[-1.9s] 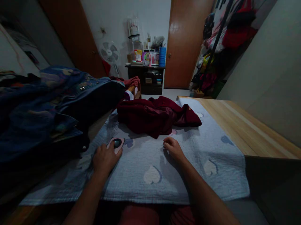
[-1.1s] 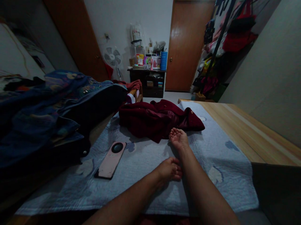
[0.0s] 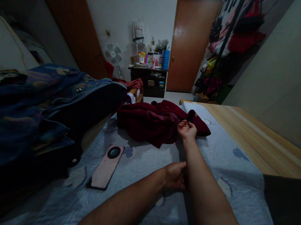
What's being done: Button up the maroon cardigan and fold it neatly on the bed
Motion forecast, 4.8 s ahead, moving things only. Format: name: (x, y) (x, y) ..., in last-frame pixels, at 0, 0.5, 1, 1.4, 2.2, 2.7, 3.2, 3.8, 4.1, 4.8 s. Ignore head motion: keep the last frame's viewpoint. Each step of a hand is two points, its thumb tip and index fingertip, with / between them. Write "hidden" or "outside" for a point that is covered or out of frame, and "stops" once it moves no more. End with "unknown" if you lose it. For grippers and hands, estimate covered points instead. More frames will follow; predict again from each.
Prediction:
maroon cardigan: (160, 122) (160, 122) (162, 123) (161, 122) (161, 122) (160, 123) (160, 145) (160, 150) (161, 149) (163, 137)
left hand: (190, 164)/(195, 174) (189, 164)/(194, 172) (159, 126)/(162, 117) (146, 127)/(149, 128) unknown
right hand: (188, 122)/(187, 121) (189, 121)/(187, 120) (178, 117)/(178, 114) (175, 121)/(174, 118) unknown

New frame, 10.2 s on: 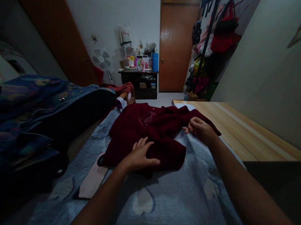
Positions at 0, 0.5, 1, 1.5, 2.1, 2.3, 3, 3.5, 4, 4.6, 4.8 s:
left hand: (158, 162)/(154, 143) (171, 132)/(172, 124) (179, 126)/(178, 116) (183, 125)/(182, 126) (168, 127)/(169, 128) (166, 129)/(168, 127) (164, 139)/(163, 138) (156, 146)/(160, 142) (160, 152)/(162, 144) (167, 152)/(165, 142) (166, 151)/(167, 149)
right hand: (191, 123)/(191, 126) (182, 126)/(182, 126) (185, 111)/(182, 111) (187, 117)/(184, 118) (178, 128)/(176, 130) (175, 129)/(173, 130) (167, 139)/(167, 141) (173, 140)/(169, 137) (166, 146)/(164, 146) (167, 140)/(168, 145) (163, 143)/(169, 151)

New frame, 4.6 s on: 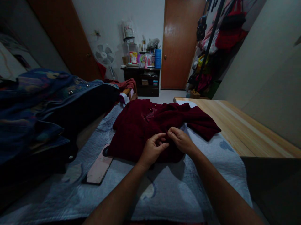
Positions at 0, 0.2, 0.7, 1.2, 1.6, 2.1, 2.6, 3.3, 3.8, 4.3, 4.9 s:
left hand: (168, 144)/(167, 135) (168, 142)/(168, 141) (161, 139)/(164, 139) (162, 140)/(160, 142) (160, 139)/(160, 150) (158, 143)/(163, 144) (160, 146)/(159, 144) (145, 137)/(156, 134) (145, 139)/(156, 137) (142, 138)/(156, 131) (145, 141)/(160, 139)
right hand: (168, 133)/(170, 138) (164, 136)/(170, 143) (163, 139)/(162, 141) (162, 144)/(159, 137) (158, 152)/(156, 139) (161, 141)/(160, 143) (160, 141)/(160, 146) (152, 152)/(150, 138) (158, 139)/(155, 129) (142, 146)/(143, 131) (154, 133)/(156, 124)

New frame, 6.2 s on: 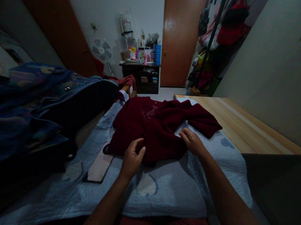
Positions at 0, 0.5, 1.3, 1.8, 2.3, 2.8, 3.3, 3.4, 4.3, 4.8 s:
small metal button: (182, 131) (185, 136) (238, 137) stops
left hand: (146, 148)/(145, 140) (145, 149)/(146, 143) (143, 149)/(145, 144) (145, 160)/(148, 145) (132, 146)/(137, 137) (116, 126)/(113, 118) (150, 157)/(157, 150) (150, 153)/(156, 150) (139, 152)/(139, 144) (136, 155)/(136, 147)
right hand: (180, 133)/(182, 138) (184, 135)/(184, 135) (203, 127)/(207, 121) (162, 141)/(163, 131) (196, 131)/(192, 126) (177, 138)/(174, 129) (181, 137)/(180, 125) (179, 137)/(178, 126) (159, 148)/(158, 141) (158, 147)/(158, 141)

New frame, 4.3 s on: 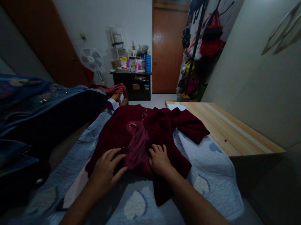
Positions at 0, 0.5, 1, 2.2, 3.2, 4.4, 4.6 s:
left hand: (125, 167)/(127, 157) (123, 170)/(123, 161) (116, 163)/(116, 160) (142, 153)/(139, 153) (142, 153)/(139, 154) (154, 152)/(153, 152) (154, 154)/(153, 152)
right hand: (149, 159)/(148, 151) (148, 158)/(148, 151) (148, 157)/(148, 151) (147, 155)/(148, 152) (147, 156)/(148, 152) (157, 152)/(152, 147) (158, 153)/(153, 145)

